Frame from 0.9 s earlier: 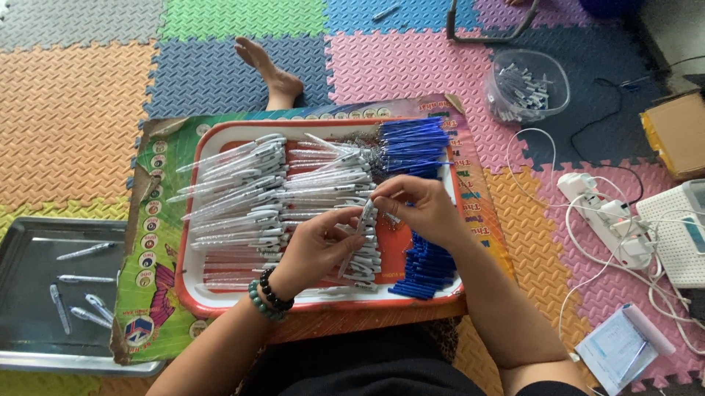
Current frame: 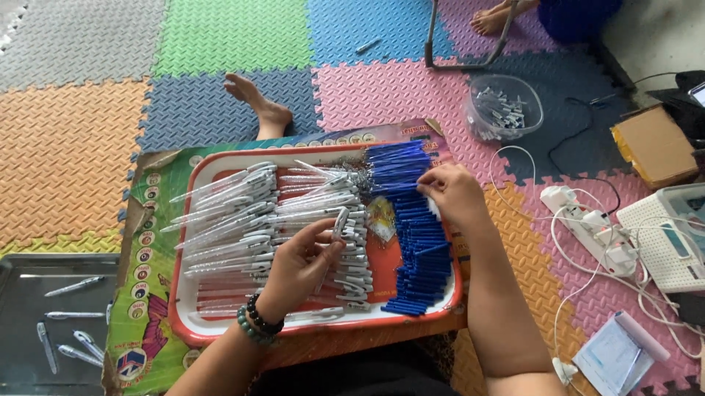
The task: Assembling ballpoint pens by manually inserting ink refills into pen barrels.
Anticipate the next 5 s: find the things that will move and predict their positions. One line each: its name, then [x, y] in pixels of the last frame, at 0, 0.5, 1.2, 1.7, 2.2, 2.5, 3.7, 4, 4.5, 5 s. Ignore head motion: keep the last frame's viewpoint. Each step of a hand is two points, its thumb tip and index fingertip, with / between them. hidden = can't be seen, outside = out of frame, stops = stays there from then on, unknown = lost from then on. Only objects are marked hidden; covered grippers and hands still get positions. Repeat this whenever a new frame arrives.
clear pen barrel with white clip: [333, 240] [333, 240] [344, 250] [346, 256] [352, 261] stops
blue ink refill: hidden [438, 164] [388, 201] [392, 203] [381, 216] [369, 226] [351, 247] [352, 250] [357, 243] [360, 240]
left hand: [337, 247]/[339, 220] [335, 246]/[338, 218] [342, 263]/[346, 217] [344, 268]/[352, 221] [348, 274]/[361, 233] [348, 271]/[359, 228] [344, 270]/[350, 220] [346, 275]/[356, 227] [347, 276]/[356, 228] [346, 273]/[356, 238]
right hand: [417, 189]/[421, 184] [446, 153]/[447, 158] [410, 183]/[402, 178] [418, 181]/[408, 165] [389, 203]/[388, 172] [382, 208]/[378, 203] [370, 219]/[361, 218] [369, 228]/[363, 214] [376, 215]/[375, 204] [380, 210]/[381, 200]

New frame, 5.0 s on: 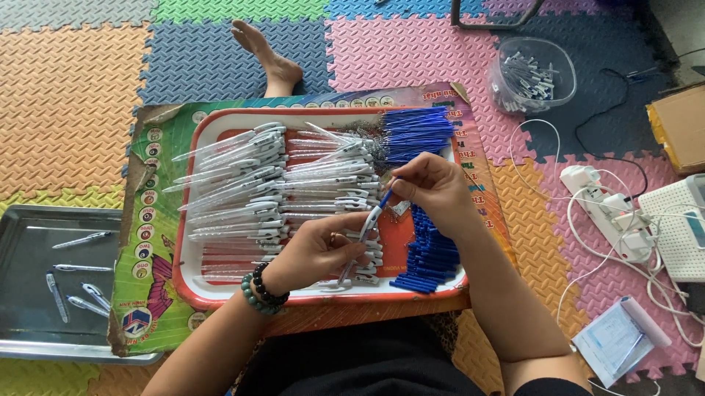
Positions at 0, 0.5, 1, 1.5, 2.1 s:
blue ink refill: [373, 216] [373, 215] [361, 227] [360, 231] hidden
left hand: [357, 249]/[369, 213] [358, 246]/[370, 211] [354, 244]/[364, 212] [355, 245]/[364, 215] [248, 213]/[250, 174]
right hand: [396, 185]/[398, 174] [396, 185]/[392, 182] [387, 195]/[381, 194] [383, 199]/[382, 203] [404, 188]/[407, 183]

